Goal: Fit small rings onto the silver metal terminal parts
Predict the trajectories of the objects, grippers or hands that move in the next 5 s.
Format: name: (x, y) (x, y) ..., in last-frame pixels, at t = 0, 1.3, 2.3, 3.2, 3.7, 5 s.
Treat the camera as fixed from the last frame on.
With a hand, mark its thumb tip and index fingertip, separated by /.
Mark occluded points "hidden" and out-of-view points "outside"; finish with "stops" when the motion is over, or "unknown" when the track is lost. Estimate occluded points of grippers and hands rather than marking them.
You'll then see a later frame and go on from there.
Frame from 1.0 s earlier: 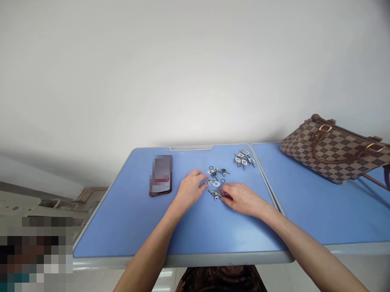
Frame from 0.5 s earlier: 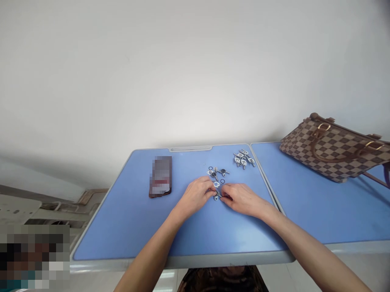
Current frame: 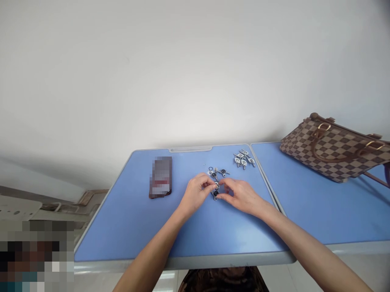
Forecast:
silver terminal part with black center: (215, 193) (216, 194) (215, 193) (199, 176) (204, 173) (205, 173)
silver terminal part with cover plate: hidden hidden hidden (245, 162) (242, 164) (222, 201)
left hand: (215, 185)/(215, 189) (214, 181)/(211, 180) (220, 198)/(221, 192) (202, 177)/(202, 177) (206, 176)/(208, 172) (221, 204)/(224, 200)
right hand: (218, 196)/(219, 188) (225, 180)/(224, 178) (236, 172)/(233, 171) (246, 166)/(244, 165) (240, 169)/(241, 164) (236, 198)/(227, 192)

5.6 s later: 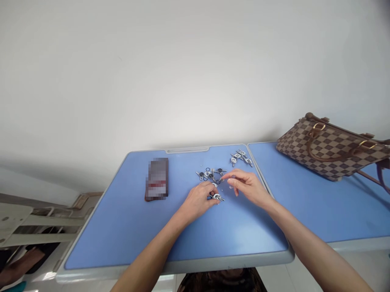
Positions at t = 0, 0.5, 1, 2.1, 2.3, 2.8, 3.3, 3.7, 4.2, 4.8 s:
right hand: (228, 180)/(223, 181) (226, 183)/(222, 187) (224, 187)/(220, 190) (223, 182)/(213, 176) (221, 185)/(212, 174) (220, 187)/(213, 177) (224, 184)/(216, 177) (224, 183)/(212, 176) (222, 185)/(214, 176) (223, 185)/(220, 171)

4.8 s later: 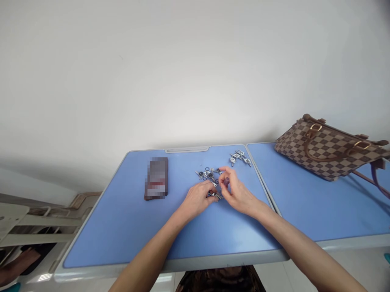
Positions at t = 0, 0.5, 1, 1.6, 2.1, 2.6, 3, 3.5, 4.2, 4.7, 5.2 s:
right hand: (222, 185)/(219, 171) (222, 186)/(212, 177) (220, 186)/(215, 179) (229, 183)/(220, 177) (221, 193)/(221, 196) (226, 191)/(220, 195) (227, 193)/(221, 197) (224, 183)/(217, 185) (221, 185)/(220, 183) (222, 184)/(218, 182) (225, 185)/(216, 174)

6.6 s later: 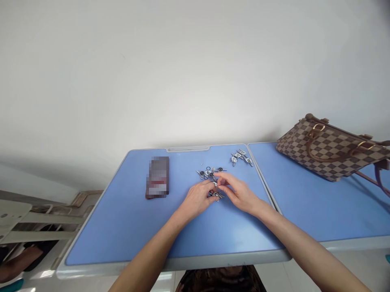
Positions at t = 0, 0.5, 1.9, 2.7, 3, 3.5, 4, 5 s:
right hand: (222, 187)/(213, 176) (222, 193)/(220, 195) (220, 192)/(222, 193) (225, 193)/(220, 195) (224, 189)/(219, 187) (226, 182)/(221, 181) (223, 185)/(220, 185) (224, 185)/(217, 177)

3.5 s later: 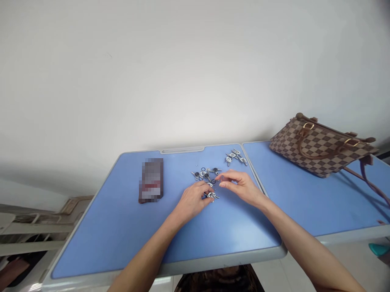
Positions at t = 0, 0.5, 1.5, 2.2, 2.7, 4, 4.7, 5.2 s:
left hand: (211, 198)/(213, 196) (212, 198)/(213, 197) (212, 199)/(213, 198) (212, 199)/(213, 196) (212, 199)/(213, 197) (212, 199)/(212, 198) (210, 201)/(220, 188) (214, 202)/(211, 198)
right hand: (220, 183)/(216, 182) (218, 186)/(215, 186) (219, 186)/(211, 178) (218, 188)/(206, 181) (223, 184)/(214, 180) (219, 194)/(216, 197) (227, 178)/(217, 172) (222, 178)/(223, 178)

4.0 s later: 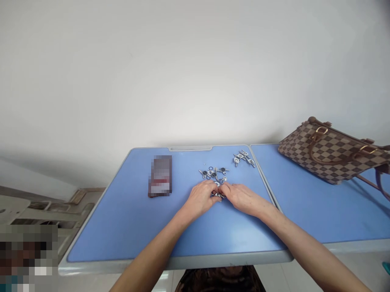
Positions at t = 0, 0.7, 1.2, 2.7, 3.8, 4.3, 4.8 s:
left hand: (220, 198)/(219, 197) (218, 199)/(229, 187) (221, 201)/(219, 197) stops
right hand: (226, 194)/(223, 196) (235, 177)/(225, 171) (232, 177)/(232, 178) (228, 187)/(217, 178) (227, 187)/(223, 178) (226, 187)/(218, 183) (228, 184)/(229, 176)

